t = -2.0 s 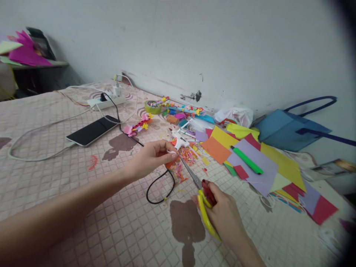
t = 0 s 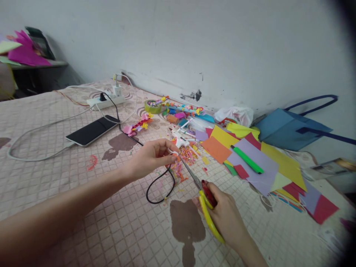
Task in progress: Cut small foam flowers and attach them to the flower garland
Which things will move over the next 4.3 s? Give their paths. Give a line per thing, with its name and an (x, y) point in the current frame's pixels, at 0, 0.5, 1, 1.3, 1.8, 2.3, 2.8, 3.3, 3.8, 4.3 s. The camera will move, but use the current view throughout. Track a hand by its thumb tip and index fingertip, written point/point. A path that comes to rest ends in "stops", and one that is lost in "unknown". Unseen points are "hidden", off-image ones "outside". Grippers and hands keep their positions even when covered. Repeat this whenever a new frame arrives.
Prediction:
yellow and red handled scissors: (201, 191) (202, 190) (202, 190) (203, 189) (203, 189) (203, 189) (203, 189) (203, 189) (212, 184) (200, 190)
orange foam tassel on white string: (176, 157) (177, 157) (177, 158) (176, 157) (176, 158) (176, 159) (176, 159) (176, 160) (179, 165) (179, 164)
left hand: (180, 159)/(178, 155) (180, 159)/(178, 154) (179, 158)/(177, 154) (178, 158)/(177, 153) (178, 159)/(177, 154) (177, 159)/(176, 155) (177, 160)/(176, 155) (177, 161)/(177, 155) (181, 164)/(179, 159) (184, 166)/(181, 159)
right hand: (196, 198)/(202, 198) (197, 198)/(202, 198) (198, 197)/(204, 198) (199, 197)/(204, 196) (201, 196)/(205, 194) (200, 197)/(204, 191) (202, 196)/(205, 194) (203, 197)/(206, 195) (209, 190)/(203, 198) (196, 201)/(198, 199)

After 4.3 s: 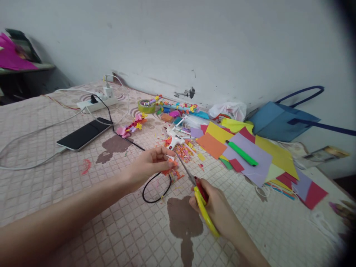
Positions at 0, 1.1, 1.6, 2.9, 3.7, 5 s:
yellow and red handled scissors: (195, 186) (197, 185) (203, 178) (193, 186) (194, 185) (196, 184)
left hand: (178, 164)/(175, 157) (176, 160)/(174, 153) (177, 161)/(175, 156) (175, 161)/(173, 155) (176, 161)/(174, 155) (173, 157)/(171, 151)
right hand: (192, 197)/(194, 195) (193, 194)/(198, 187) (196, 187)/(200, 196) (188, 196)/(192, 186) (189, 193)/(194, 185) (195, 194)/(197, 188)

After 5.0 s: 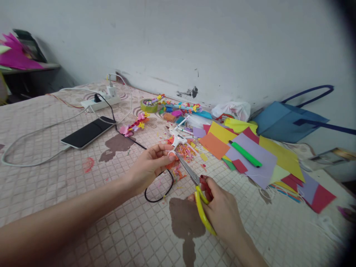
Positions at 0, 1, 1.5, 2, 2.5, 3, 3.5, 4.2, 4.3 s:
yellow and red handled scissors: (199, 184) (204, 182) (196, 187) (197, 185) (197, 185) (198, 184) (197, 184) (209, 175) (209, 174)
orange foam tassel on white string: (173, 157) (175, 160) (177, 163) (178, 165) (179, 166) (179, 166) (179, 166) (181, 171) (183, 176)
left hand: (176, 157)/(174, 150) (178, 158)/(175, 152) (179, 161)/(176, 156) (180, 161)/(176, 160) (180, 161)/(177, 160) (179, 161)/(176, 161) (179, 161)/(176, 161) (182, 166)/(178, 165) (184, 170)/(180, 167)
right hand: (197, 194)/(200, 188) (197, 190)/(196, 196) (190, 198)/(195, 196) (191, 195)/(197, 185) (193, 193)/(198, 186) (191, 193)/(198, 184) (192, 192)/(198, 186) (205, 181)/(204, 195) (203, 180)/(201, 192)

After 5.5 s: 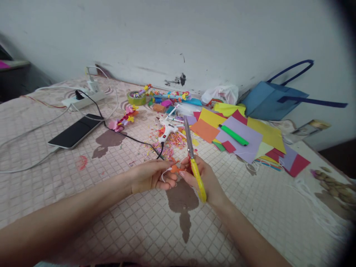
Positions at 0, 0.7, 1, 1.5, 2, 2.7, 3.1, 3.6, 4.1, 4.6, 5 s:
yellow and red handled scissors: (192, 159) (199, 154) (201, 154) (191, 169) stops
orange foam tassel on white string: (175, 169) (179, 167) (180, 169) (160, 134) (161, 135) (161, 135) (161, 135) (162, 135) stops
left hand: (175, 165)/(178, 173) (179, 165)/(176, 160) (182, 173)/(178, 165) (163, 140)/(158, 139) (163, 140)/(159, 139) (163, 141)/(159, 139) (163, 141)/(159, 139) (163, 141)/(158, 138) (163, 141)/(159, 139) (163, 141)/(158, 137) (162, 141)/(158, 136)
right hand: (179, 174)/(183, 166) (184, 165)/(187, 161) (185, 163)/(189, 162) (186, 177)/(191, 171) (184, 174)/(191, 170) (185, 174)/(191, 170) (185, 173)/(192, 171) (186, 173)/(193, 171) (186, 174)/(193, 170) (190, 173)/(194, 170) (191, 173)/(194, 169)

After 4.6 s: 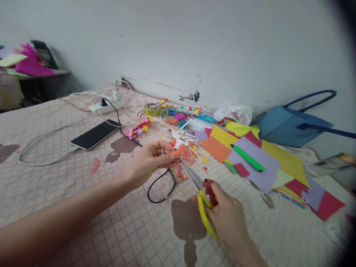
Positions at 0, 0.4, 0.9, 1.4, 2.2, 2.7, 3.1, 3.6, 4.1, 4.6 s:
right hand: (201, 194)/(204, 191) (201, 194)/(204, 190) (197, 197)/(202, 191) (195, 195)/(200, 190) (191, 193)/(200, 194) (194, 194)/(200, 195) (192, 197)/(198, 198) (192, 197)/(198, 192) (193, 197)/(199, 192) (196, 196)/(200, 192)

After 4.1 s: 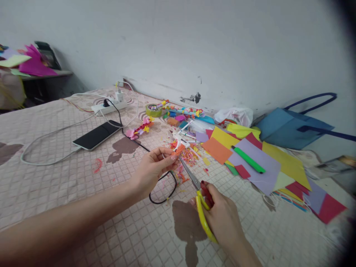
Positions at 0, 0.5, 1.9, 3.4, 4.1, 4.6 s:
yellow and red handled scissors: (199, 190) (201, 189) (202, 190) (213, 181) (220, 184) (220, 184)
orange foam tassel on white string: (178, 151) (179, 152) (180, 154) (182, 163) (187, 175) (188, 176)
left hand: (178, 157)/(174, 156) (179, 157)/(175, 156) (179, 159)/(174, 157) (181, 167)/(176, 164) (187, 179)/(182, 174) (188, 180)/(181, 174)
right hand: (194, 198)/(200, 194) (197, 197)/(201, 193) (201, 197)/(205, 195) (219, 190)/(220, 182) (193, 181)/(188, 182) (192, 182)/(187, 184)

